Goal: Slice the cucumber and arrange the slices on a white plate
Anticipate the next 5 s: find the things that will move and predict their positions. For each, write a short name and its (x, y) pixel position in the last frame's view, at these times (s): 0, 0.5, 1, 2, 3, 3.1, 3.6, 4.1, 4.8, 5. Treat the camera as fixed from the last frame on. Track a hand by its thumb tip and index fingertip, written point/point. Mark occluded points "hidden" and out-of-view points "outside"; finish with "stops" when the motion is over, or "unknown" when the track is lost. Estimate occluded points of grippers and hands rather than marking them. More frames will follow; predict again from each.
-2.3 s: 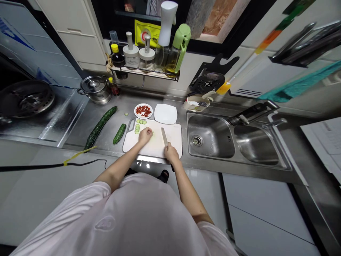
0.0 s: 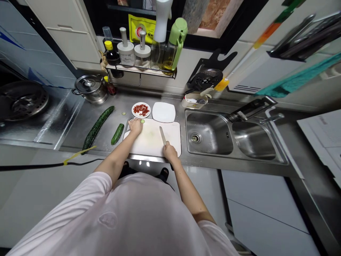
kitchen knife: (163, 137) (163, 136) (163, 136) (156, 141) stops
cucumber slice: (143, 122) (148, 126) (150, 132) stops
left hand: (142, 123)/(141, 121) (146, 127)/(146, 125) (148, 132)/(149, 130) stops
right hand: (165, 146)/(165, 145) (166, 146)/(165, 145) (166, 146)/(165, 145) (161, 150)/(160, 149) stops

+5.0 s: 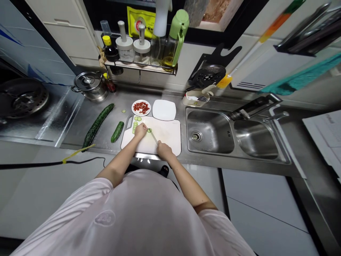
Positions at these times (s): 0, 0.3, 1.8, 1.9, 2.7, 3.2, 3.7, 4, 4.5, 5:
kitchen knife: (155, 138) (155, 138) (156, 141) (156, 140) (161, 135) stops
cucumber slice: (149, 130) (150, 130) (150, 130) (149, 130) (149, 130) (150, 132) (137, 136) (135, 134) stops
left hand: (147, 128)/(146, 128) (147, 128)/(146, 128) (148, 129)/(147, 126) (149, 130)/(148, 126) (149, 131)/(149, 129) (150, 132)/(149, 132) (136, 137)/(135, 136) (133, 134)/(132, 133) (134, 129)/(134, 128) (138, 120)/(138, 118)
right hand: (160, 147)/(158, 146) (159, 148)/(158, 146) (161, 151)/(160, 150) (161, 152)/(160, 150) (164, 146)/(164, 141) stops

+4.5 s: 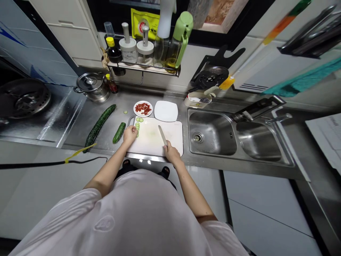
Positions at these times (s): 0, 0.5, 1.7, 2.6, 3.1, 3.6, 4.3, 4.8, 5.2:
kitchen knife: (163, 136) (163, 136) (163, 136) (160, 138) (157, 141) stops
cucumber slice: (141, 120) (141, 120) (150, 131) stops
left hand: (136, 130)/(136, 129) (140, 121)/(140, 119) (148, 128)/(151, 127) (147, 129)/(148, 128) stops
right hand: (165, 146)/(166, 141) (165, 146)/(166, 142) (165, 146)/(166, 142) (164, 148)/(166, 150) (161, 151)/(164, 151) stops

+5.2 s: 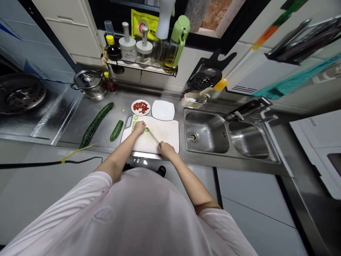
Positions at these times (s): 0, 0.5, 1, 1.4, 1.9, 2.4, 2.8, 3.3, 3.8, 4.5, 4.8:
kitchen knife: (155, 138) (157, 140) (155, 138) (156, 139) (156, 139) (156, 139) (157, 141) (157, 141) (162, 135) stops
cucumber slice: (147, 129) (147, 129) (147, 130) (148, 129) (147, 130) (147, 130) (147, 130) (148, 130) (148, 129) (139, 138) (134, 134)
left hand: (145, 128)/(146, 126) (145, 128)/(146, 126) (145, 128)/(146, 127) (145, 128)/(146, 126) (145, 127)/(146, 126) (145, 128)/(146, 126) (144, 128)/(146, 126) (147, 128)/(147, 127) (147, 130)/(147, 128) (139, 138)/(138, 137) (133, 134)/(132, 133)

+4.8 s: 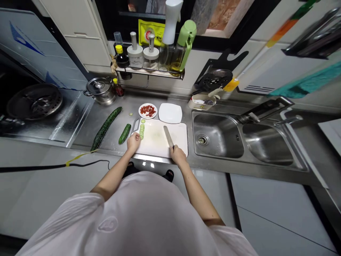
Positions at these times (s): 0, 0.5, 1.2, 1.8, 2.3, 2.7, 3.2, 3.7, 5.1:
kitchen knife: (169, 137) (169, 137) (168, 137) (168, 137) (164, 141) stops
cucumber slice: (143, 121) (143, 121) (145, 122) (157, 132) stops
left hand: (140, 138)/(140, 137) (141, 128)/(141, 125) (143, 122)/(144, 121) (154, 132)/(155, 130) stops

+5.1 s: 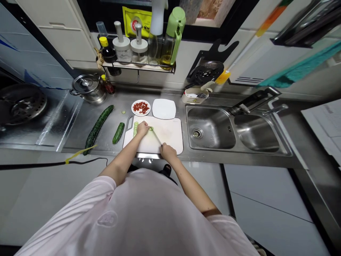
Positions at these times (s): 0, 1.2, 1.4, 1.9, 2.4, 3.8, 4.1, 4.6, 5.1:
cucumber slice: (151, 129) (151, 128) (150, 128) (151, 129) (151, 128) (152, 129) (152, 129) (149, 136) (136, 138)
left hand: (149, 127)/(148, 126) (149, 127)/(148, 126) (149, 127)/(147, 126) (149, 127)/(148, 126) (149, 127)/(148, 126) (151, 130)/(151, 127) (150, 130)/(151, 127) (148, 136)/(147, 136) (134, 139)/(134, 138)
right hand: (162, 147)/(163, 147) (162, 147)/(164, 148) (162, 147)/(163, 147) (163, 147)/(164, 148) (162, 147)/(164, 148) (165, 151)/(166, 153) stops

